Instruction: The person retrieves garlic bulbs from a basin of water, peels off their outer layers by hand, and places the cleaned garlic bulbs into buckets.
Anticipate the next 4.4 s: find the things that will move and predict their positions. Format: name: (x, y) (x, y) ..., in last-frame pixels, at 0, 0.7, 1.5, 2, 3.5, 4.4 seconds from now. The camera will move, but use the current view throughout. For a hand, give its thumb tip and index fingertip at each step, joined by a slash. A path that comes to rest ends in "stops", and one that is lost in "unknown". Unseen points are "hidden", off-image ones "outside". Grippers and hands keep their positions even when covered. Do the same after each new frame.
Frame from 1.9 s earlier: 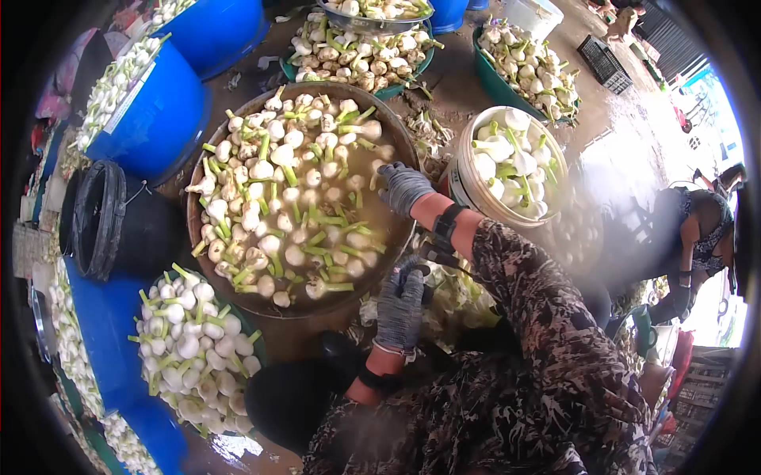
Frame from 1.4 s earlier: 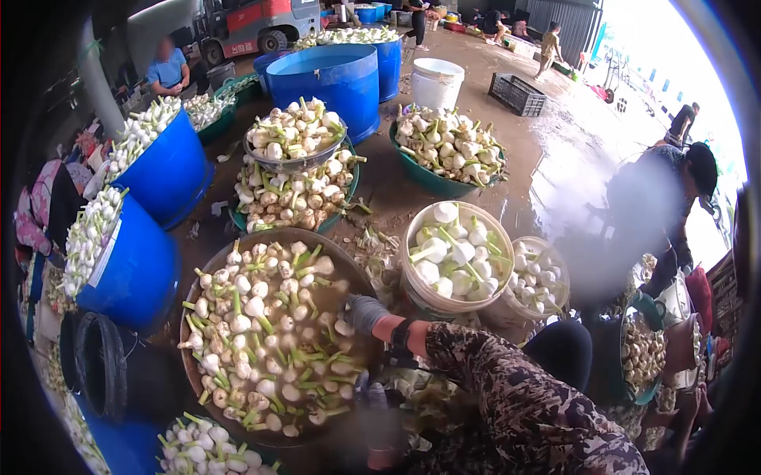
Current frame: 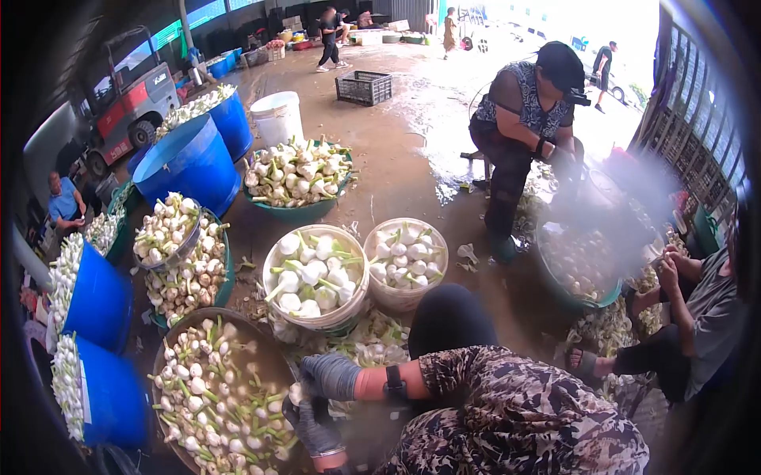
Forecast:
garlic bulb with green stem: (296, 393) (300, 392) (312, 395) (315, 391) hidden hidden
garlic bulb with green stem: hidden hidden hidden hidden (264, 404) (286, 397)
left hand: (303, 399)/(293, 389) (289, 399)/(301, 384) (321, 395)/(316, 387) (322, 401)/(310, 385) (305, 401)/(296, 389) (288, 403)/(282, 394)
right hand: (306, 383)/(310, 376) (315, 392)/(314, 383) (317, 390)/(313, 381) (319, 381)/(323, 378) (313, 304)/(317, 300) (284, 380)/(290, 379)

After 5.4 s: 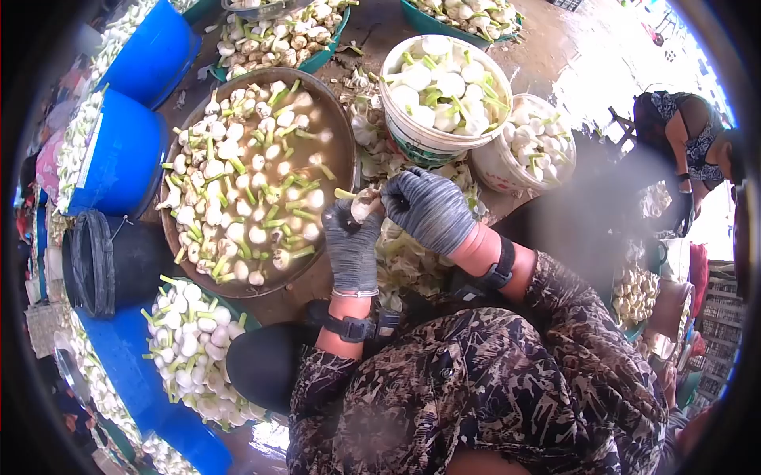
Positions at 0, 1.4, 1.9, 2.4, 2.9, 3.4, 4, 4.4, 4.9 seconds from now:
garlic bulb with green stem: (363, 207) (378, 210) (378, 209) (377, 203) (385, 210) (370, 229) (377, 212) stops
left hand: (376, 213)/(358, 200) (387, 223)/(372, 202) (384, 218)/(370, 198) (383, 213)/(367, 193) (388, 225)/(369, 200) (358, 214)/(367, 213) (373, 219)/(377, 195) (381, 225)/(371, 202) (384, 227)/(367, 197)
right hand: (391, 199)/(398, 194) (412, 180)/(415, 179) (402, 204)/(403, 196) (410, 198)/(416, 190) (434, 162)/(438, 160) (403, 210)/(395, 191) (387, 214)/(387, 200) (424, 156)/(424, 146) (396, 208)/(402, 206)

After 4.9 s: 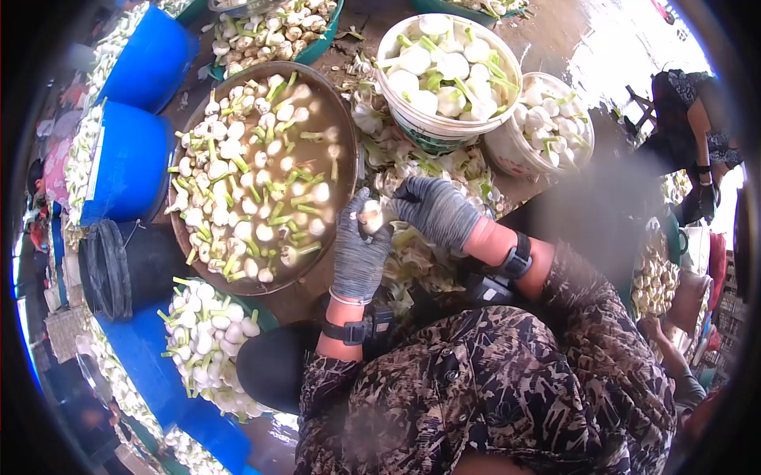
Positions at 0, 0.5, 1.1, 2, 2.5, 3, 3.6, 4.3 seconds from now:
garlic bulb with green stem: (371, 216) (370, 227) (367, 220) (384, 222) (353, 228) (371, 204) (368, 209) (371, 219)
left hand: (384, 226)/(364, 194) (371, 235)/(363, 202) (290, 216)/(311, 222) (388, 233)/(378, 198) (316, 216)/(352, 214) (372, 221)/(356, 193) (381, 216)/(358, 200) (384, 228)/(377, 195)
right hand: (394, 207)/(401, 203) (422, 166)/(421, 145) (384, 250)/(384, 238) (417, 167)/(421, 161) (385, 215)/(390, 202) (374, 223)/(375, 188) (394, 203)/(401, 196) (396, 215)/(395, 206)

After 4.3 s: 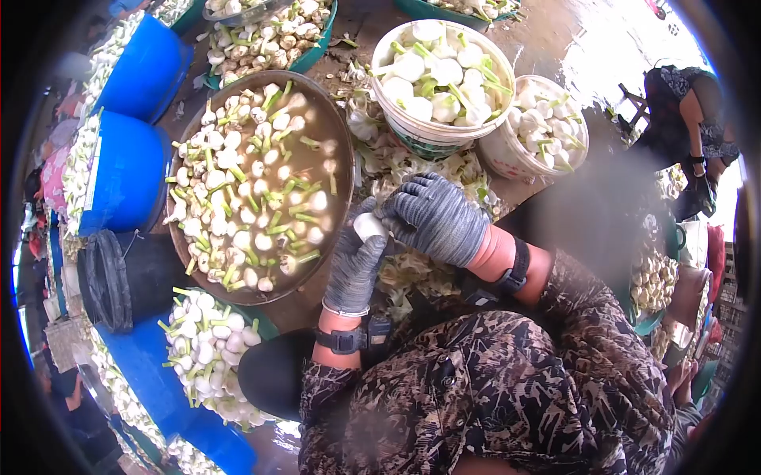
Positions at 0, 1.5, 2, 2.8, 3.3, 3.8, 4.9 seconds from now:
garlic bulb with green stem: (370, 227) (396, 218) (405, 200) hidden hidden hidden hidden
garlic bulb with green stem: hidden hidden hidden hidden hidden (340, 215) (361, 209)
left hand: (383, 235)/(375, 202) (401, 232)/(387, 191) (414, 217)/(394, 186) (394, 230)/(392, 213) (316, 229)/(311, 217) (325, 215)/(344, 201) (351, 217)/(358, 199)
right hand: (394, 222)/(392, 213) (419, 179)/(418, 187) (411, 211)/(406, 229) (481, 128)/(491, 115) (321, 198)/(319, 190) (346, 221)/(324, 197) (429, 167)/(435, 160)

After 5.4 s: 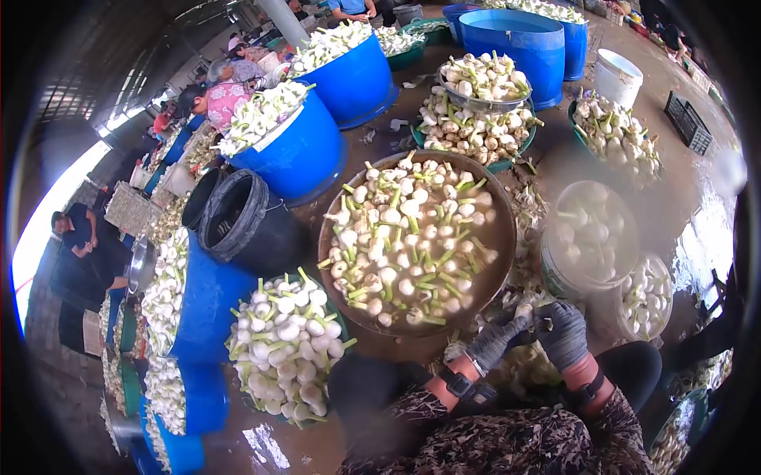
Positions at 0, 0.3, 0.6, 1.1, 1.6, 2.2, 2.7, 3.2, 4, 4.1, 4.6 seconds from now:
garlic bulb with green stem: (523, 313) (523, 317) (527, 324) (536, 332) (537, 317) (577, 310) hidden hidden hidden hidden hidden
garlic bulb with green stem: hidden hidden hidden hidden hidden hidden hidden (480, 271) (522, 306) (525, 309) (514, 307)
left hand: (524, 316)/(529, 308) (527, 318)/(534, 306) (533, 330)/(534, 306) (550, 342)/(547, 315) (537, 334)/(541, 301) (553, 330)/(550, 296) (501, 304)/(499, 288) (468, 295)/(463, 284) (528, 313)/(520, 296) (523, 315)/(518, 297) (515, 312)/(507, 293)
right hand: (539, 320)/(541, 314) (537, 319)/(543, 314) (539, 319)/(543, 319) (549, 325)/(550, 321) (541, 322)/(546, 318) (585, 314)/(586, 310) (501, 277)/(496, 267) (479, 278)/(484, 261) (541, 306)/(546, 304) (557, 293)/(559, 292) (538, 312)/(543, 306)

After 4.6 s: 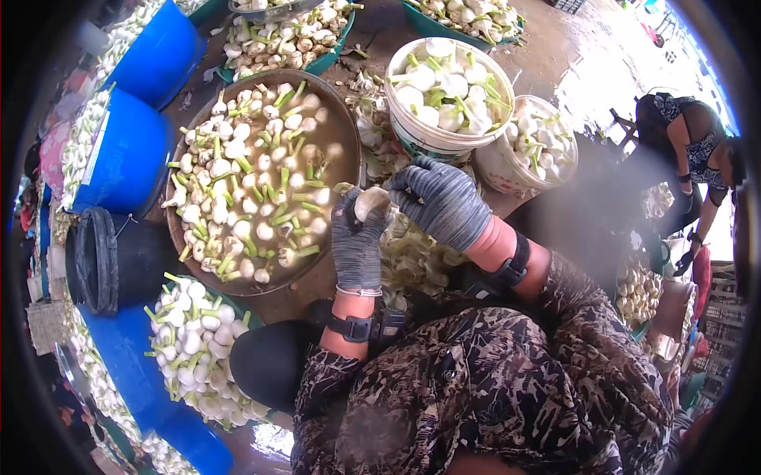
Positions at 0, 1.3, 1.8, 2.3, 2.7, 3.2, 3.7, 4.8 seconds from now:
garlic bulb with green stem: (371, 203) (384, 208) (390, 213) (400, 228) (406, 217) (368, 211) (439, 91) hidden
left hand: (378, 207)/(359, 189) (397, 217)/(381, 200) (386, 222)/(386, 190) (416, 245)/(401, 199) (416, 234)/(405, 195) (349, 195)/(371, 196) (379, 215)/(367, 194) (296, 205)/(307, 188)
right hand: (400, 198)/(404, 188) (409, 204)/(413, 194) (463, 158)/(467, 154) (415, 221)/(422, 211) (412, 212)/(418, 199) (425, 248)/(424, 238) (434, 97)/(440, 86) (297, 174)/(298, 188)

